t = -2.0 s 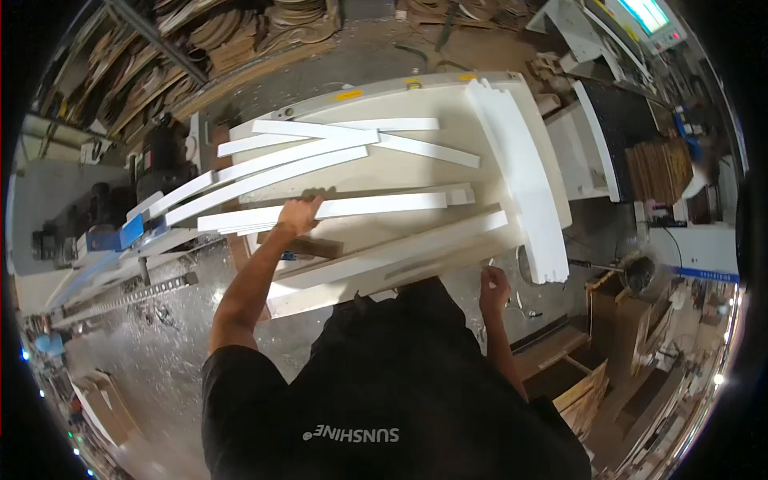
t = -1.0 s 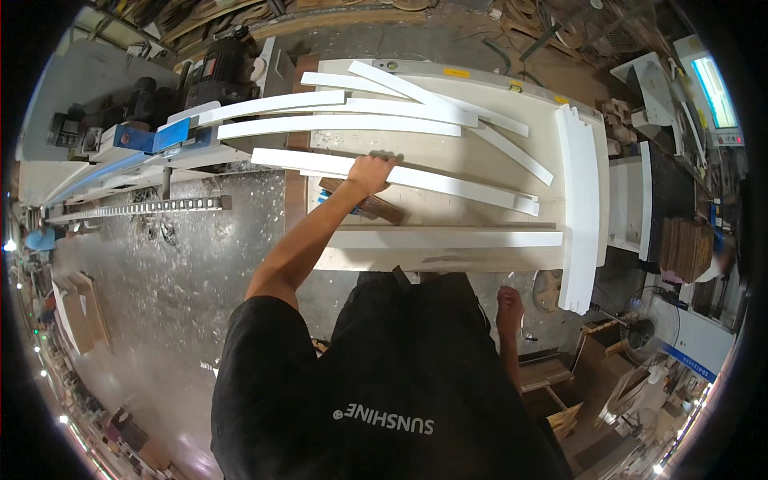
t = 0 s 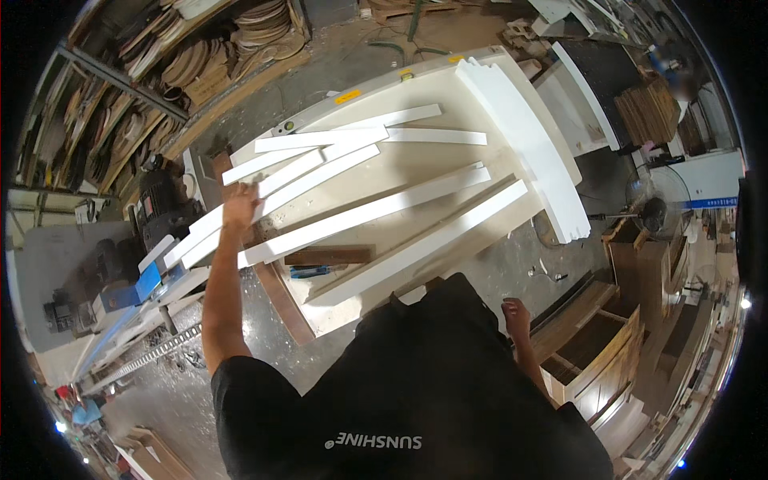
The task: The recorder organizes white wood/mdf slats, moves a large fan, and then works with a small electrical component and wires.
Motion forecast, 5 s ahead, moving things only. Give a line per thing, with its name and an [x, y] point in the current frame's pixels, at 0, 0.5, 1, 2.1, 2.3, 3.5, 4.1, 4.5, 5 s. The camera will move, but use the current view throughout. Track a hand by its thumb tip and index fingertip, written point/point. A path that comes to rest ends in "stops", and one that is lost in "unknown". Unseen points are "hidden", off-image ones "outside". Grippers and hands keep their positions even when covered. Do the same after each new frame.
long white slat: [244, 202] [257, 194] [284, 168] [290, 181] [295, 184] [351, 197] stops
long white slat: [294, 170] [294, 170] [293, 165] [293, 180] [299, 183] [351, 199] stops
long white slat: [282, 196] [282, 196] [282, 196] [282, 196] [298, 196] [349, 200] stops
long white slat: [384, 136] [384, 136] [384, 136] [384, 136] [384, 136] [381, 135] [354, 137] [364, 154] [329, 169]
long white slat: [336, 132] [336, 132] [336, 132] [336, 132] [336, 132] [336, 132] [336, 134] [345, 154] [308, 178]
left hand: [259, 200]/[254, 183] [280, 190]/[266, 176] [288, 177]/[276, 167] [297, 189]/[288, 171] [302, 192]/[294, 174] [347, 156]/[344, 130] [325, 153]/[323, 131] [329, 172]/[328, 149] [314, 183]/[309, 166]
right hand: [503, 304]/[506, 300] [503, 306]/[506, 301] [503, 307]/[505, 303] [510, 316]/[511, 312] [510, 318]/[512, 313] [499, 317]/[501, 314] [507, 304]/[508, 301] [562, 435]/[548, 439] [592, 415]/[587, 411]

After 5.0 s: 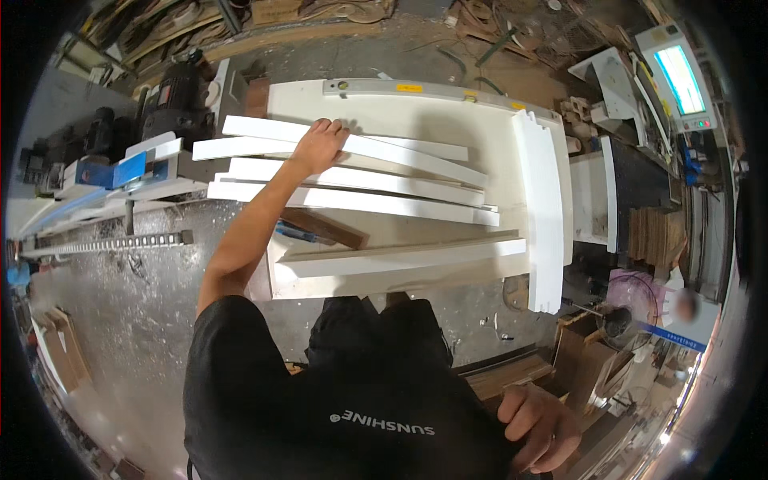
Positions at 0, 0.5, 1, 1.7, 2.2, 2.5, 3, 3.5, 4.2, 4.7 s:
bundle of white slats: [360, 203] [360, 203] [360, 203] [360, 203] [360, 203] [354, 195] [333, 197] [357, 199] [380, 212] [372, 213]
long white slat: [360, 145] [353, 191] [373, 180] [382, 181] [369, 186] [357, 188] [332, 194] [356, 197] [380, 207] [372, 212]
long white slat: [336, 144] [349, 178] [362, 166] [376, 168] [358, 173] [353, 178] [360, 177] stops
left hand: [341, 152]/[344, 133] [331, 201]/[333, 180] [324, 198]/[330, 174] [324, 200]/[330, 175] [318, 206]/[322, 181] [313, 209]/[319, 183] [296, 207]/[298, 181] [218, 175]/[217, 188] [257, 188]/[244, 196] [226, 195]/[230, 193]
right hand: [553, 461]/[545, 458] outside/[499, 474] [460, 470]/[435, 427] outside/[450, 466] [407, 431]/[405, 396] [420, 228]/[423, 182] [438, 219]/[440, 197] [492, 189]/[496, 201] [512, 198]/[497, 203] [499, 192]/[490, 201]

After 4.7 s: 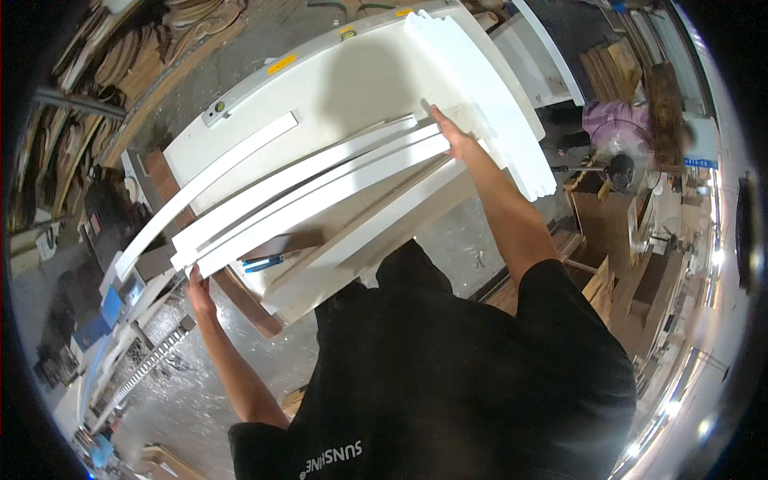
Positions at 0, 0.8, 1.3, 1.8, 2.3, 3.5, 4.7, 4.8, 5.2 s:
bundle of white slats: [324, 196] [302, 202] stops
long white slat: [204, 178] [204, 178] [204, 178] [204, 178] [204, 178] [204, 178] [204, 178] [204, 178] [311, 85]
left hand: [191, 267]/[196, 261] [202, 267]/[181, 266] [244, 261]/[221, 250] [398, 264]/[395, 260] [500, 270]/[503, 238] [501, 219]/[480, 223] [413, 299]/[395, 305] [427, 274]/[414, 273] [412, 278]/[399, 276]
right hand: [433, 106]/[431, 117] [625, 99]/[674, 52] [459, 258]/[465, 245] [514, 266]/[519, 253] [547, 298]/[549, 282] [530, 144]/[521, 132] [486, 114]/[495, 90] [464, 107]/[469, 80] [385, 83]/[380, 53]

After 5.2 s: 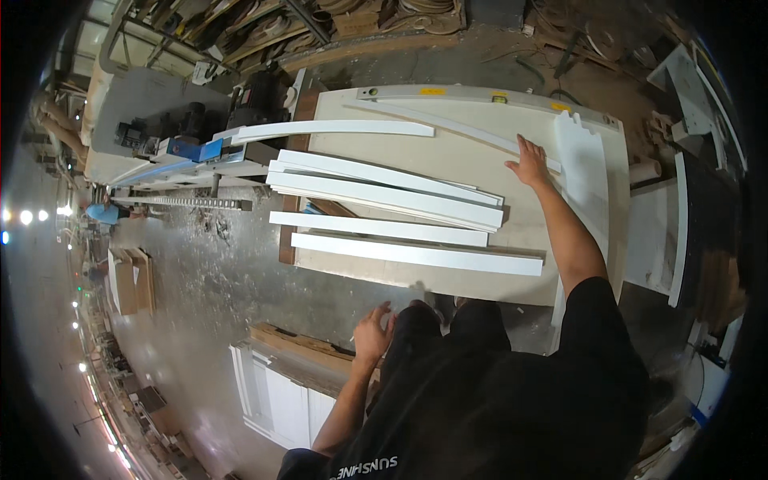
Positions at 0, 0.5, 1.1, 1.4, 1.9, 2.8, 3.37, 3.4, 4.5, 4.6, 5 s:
long white slat: [456, 126] [427, 118] [373, 129] [384, 136] [385, 168] [385, 190] [394, 192] [394, 192] hidden hidden hidden
long white slat: [334, 126] [334, 126] [334, 123] [355, 131] [367, 162] [382, 188] [394, 193] [394, 193] hidden hidden hidden
long white slat: hidden [242, 133] [242, 133] [242, 133] [242, 133] [242, 133] [321, 140] [338, 140] [404, 185] stops
left hand: [395, 315]/[389, 305] [367, 277]/[362, 264] [341, 259]/[338, 244] [334, 196]/[326, 173] [356, 176]/[358, 157] [349, 183]/[344, 174] [347, 152]/[354, 135] [364, 157]/[372, 139] [491, 325]/[498, 319] [497, 349]/[503, 340] [530, 406]/[537, 398]
right hand: [509, 162]/[519, 134] [501, 149]/[502, 129] [440, 153]/[440, 131] [451, 158]/[453, 136] [456, 188]/[458, 166] [437, 195]/[444, 186] [507, 240]/[513, 233] [513, 250]/[519, 243] [523, 393]/[526, 391] [523, 399]/[525, 396] [543, 408]/[543, 405]

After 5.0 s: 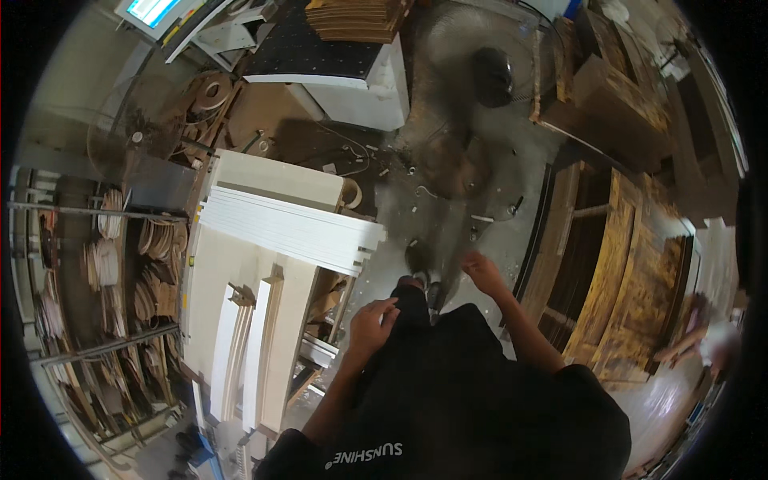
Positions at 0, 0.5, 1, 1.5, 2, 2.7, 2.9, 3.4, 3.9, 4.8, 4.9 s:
left hand: [397, 311]/[394, 300] [433, 200]/[429, 188] [376, 174]/[366, 166] [318, 138]/[310, 140] [307, 118]/[300, 121] [279, 127]/[277, 132] [276, 130]/[275, 135] [258, 127]/[255, 135] [183, 113]/[179, 117] [208, 186]/[208, 191] [208, 175]/[208, 181]
right hand: [463, 265]/[465, 261] [468, 210]/[469, 201] [377, 130]/[376, 127] [322, 92]/[326, 84] [319, 90]/[326, 85] [335, 91]/[343, 86] [334, 89]/[343, 84] [325, 85]/[338, 84] [281, 71]/[290, 71] [246, 81]/[249, 78] [243, 82]/[248, 79]

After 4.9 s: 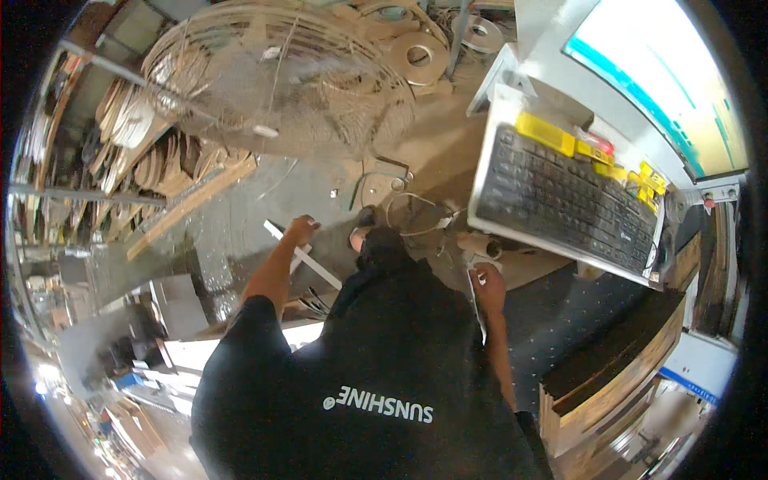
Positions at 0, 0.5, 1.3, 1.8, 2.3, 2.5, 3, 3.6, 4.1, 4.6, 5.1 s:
large wire-caged pedestal fan: [278, 90] [278, 90] [278, 90] [278, 90] [293, 85] [294, 83] [263, 86] [270, 126] [258, 147] [284, 136] [303, 128]
left hand: [321, 227]/[314, 224] [339, 196]/[340, 190] [345, 206]/[347, 200] [278, 196]/[278, 195] [215, 169]/[220, 170] [218, 184]/[224, 183] [231, 221]/[232, 217] [227, 148]/[230, 146] [295, 136]/[308, 132] unknown
right hand: [472, 273]/[479, 267] [428, 252]/[427, 257] [387, 285]/[394, 290] [378, 238]/[402, 231] [335, 121]/[388, 98] [357, 123]/[398, 106] [299, 83]/[335, 68] [273, 200]/[304, 211] [140, 134]/[163, 180] [163, 103]/[157, 138] [171, 106]/[159, 137]

